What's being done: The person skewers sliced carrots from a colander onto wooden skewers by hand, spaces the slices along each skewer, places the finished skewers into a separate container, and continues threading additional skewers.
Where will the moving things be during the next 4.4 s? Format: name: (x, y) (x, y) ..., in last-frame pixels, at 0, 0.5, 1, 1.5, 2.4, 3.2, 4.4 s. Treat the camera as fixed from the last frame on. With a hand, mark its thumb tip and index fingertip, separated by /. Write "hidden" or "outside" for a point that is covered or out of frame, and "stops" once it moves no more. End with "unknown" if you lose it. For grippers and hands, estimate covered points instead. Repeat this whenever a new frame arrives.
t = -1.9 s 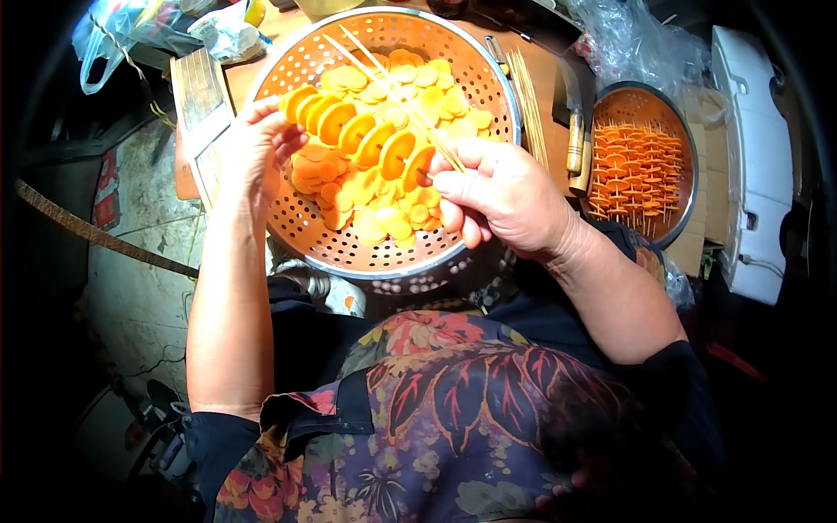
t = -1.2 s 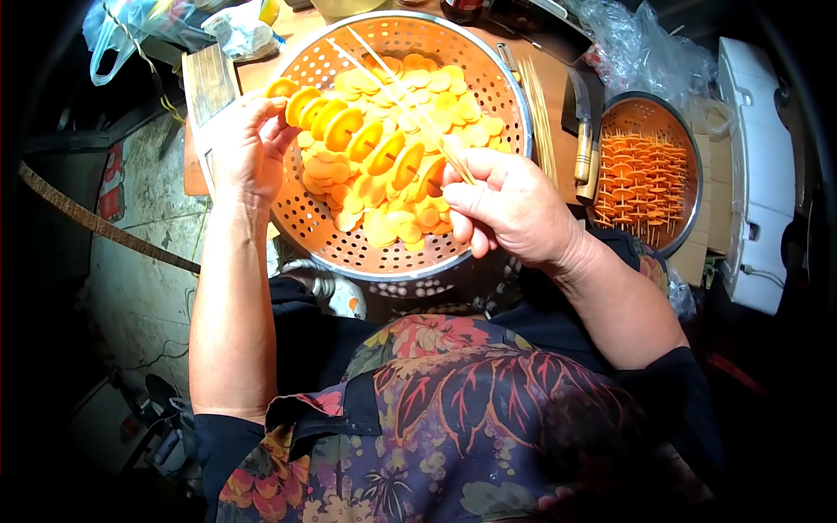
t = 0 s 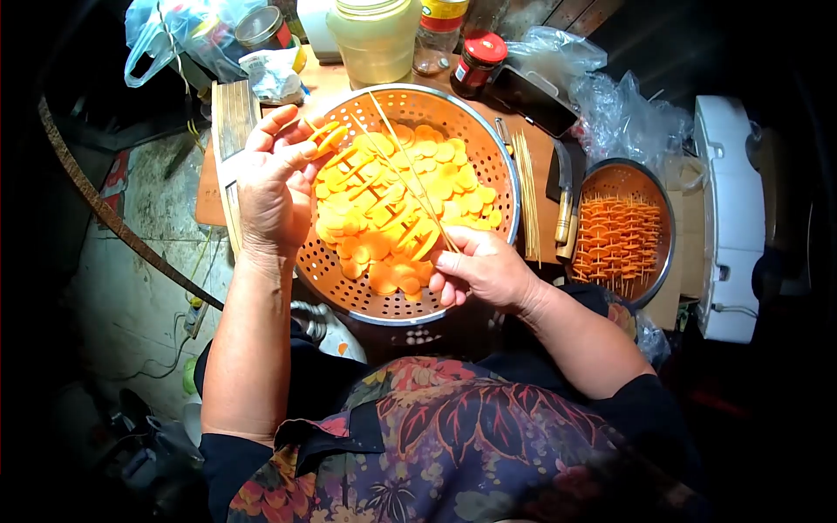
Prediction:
skewer full of carrot slices: (373, 190) (361, 198) (379, 199) (474, 134) (553, 132) (537, 173) (537, 173)
wooden skewer: (400, 178) (386, 186) (414, 179) (510, 116) (572, 118) (566, 152) (386, 214)
bare wooden skewer: (411, 169) (392, 178) (417, 177) (515, 115) (578, 117) (568, 151) (401, 183)
round carrot slice: hidden hidden hidden hidden (378, 269) (390, 212) (317, 165)
left hand: (305, 147)/(293, 110) (289, 162)/(283, 130) (297, 155)/(297, 138) (351, 198)/(345, 181) (365, 269)/(366, 255) (383, 212)/(381, 208) (312, 176)/(311, 172)
right hand: (440, 257)/(424, 254) (427, 260)/(413, 262) (443, 260)/(432, 261) (528, 200)/(518, 203) (578, 173)/(570, 177) (573, 198)/(564, 201) (449, 247)/(440, 253)

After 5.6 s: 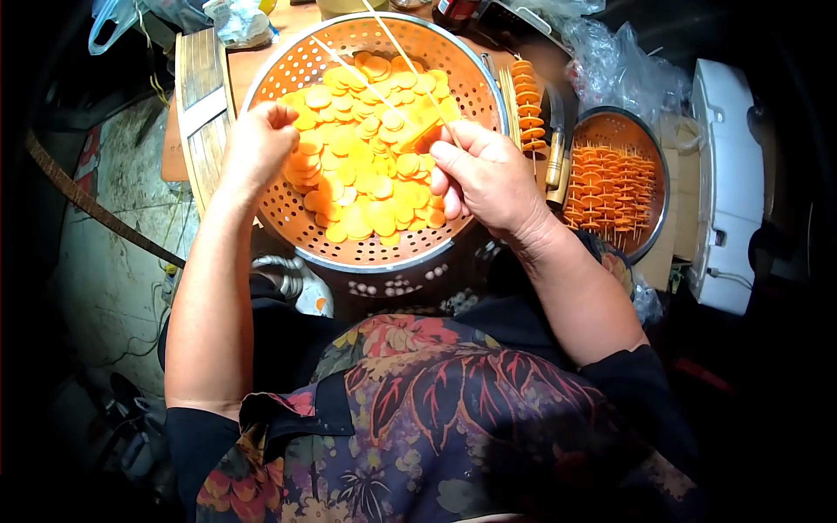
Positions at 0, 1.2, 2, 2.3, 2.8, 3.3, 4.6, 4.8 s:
wooden skewer: (377, 94) (344, 131) (345, 128) (354, 127) (361, 115) (373, 105) (351, 134) (353, 134)
bare wooden skewer: (411, 68) (374, 100) (380, 100) (385, 96) (392, 90) (407, 81) (382, 103) (386, 103)
round carrot slice: (418, 136) (402, 166) (406, 166) (407, 164) (408, 150) (413, 142) (406, 168) (410, 170)
round carrot slice: hidden (267, 82) (274, 79) (317, 96) (386, 135) (394, 127) (384, 156) (387, 157)
left hand: (295, 133)/(295, 120) (264, 89)/(263, 91) (276, 86)/(273, 81) (319, 107)/(319, 97) (382, 150)/(380, 135) (292, 135)/(295, 115) (275, 92)/(271, 85) (287, 93)/(282, 86)
right hand: (436, 147)/(424, 156) (420, 175)/(413, 184) (423, 174)/(413, 181) (424, 176)/(419, 186) (422, 165)/(416, 177) (430, 156)/(420, 168) (425, 178)/(415, 187) (426, 179)/(415, 187)

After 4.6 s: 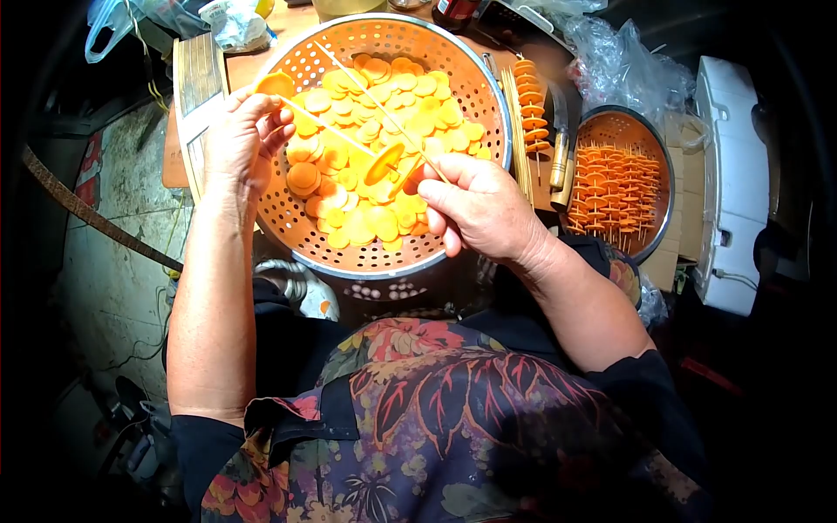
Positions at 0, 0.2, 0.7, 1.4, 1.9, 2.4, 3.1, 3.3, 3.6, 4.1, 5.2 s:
wooden skewer: (349, 141) (352, 141) (364, 121) (367, 108) (360, 121) (366, 114) (374, 103) (375, 103) (374, 107) (379, 114) (370, 141)
bare wooden skewer: (381, 109) (384, 108) (397, 95) (404, 81) (387, 91) (398, 85) (413, 77) (414, 76) (412, 80) (418, 86) (401, 104)
round carrot slice: (407, 175) (410, 177) (412, 163) (413, 150) (408, 160) (411, 153) (416, 141) (417, 141) (417, 146) (425, 153) (416, 175)
round carrot slice: (383, 163) (387, 164) (390, 148) (394, 133) (398, 155) (396, 142) (395, 123) (395, 123) (396, 129) (403, 134) (393, 158)
round carrot slice: (275, 86) (286, 88) (360, 117) (368, 110) (378, 134) (380, 138) (374, 102) (375, 102) (375, 107) (381, 113) (370, 140)
left hand: (272, 98)/(267, 92) (284, 99)/(279, 93) (357, 130)/(348, 122) (356, 133)/(345, 120) (373, 147)/(366, 132) (375, 152)/(368, 139) (292, 99)/(293, 93) (287, 142)/(285, 135) (308, 173)/(304, 157) (334, 169)/(318, 162) (308, 164)/(304, 154)
right hand: (425, 185)/(416, 195) (427, 186)/(416, 193) (431, 176)/(423, 186) (427, 162)/(420, 175) (418, 168)/(409, 177) unknown

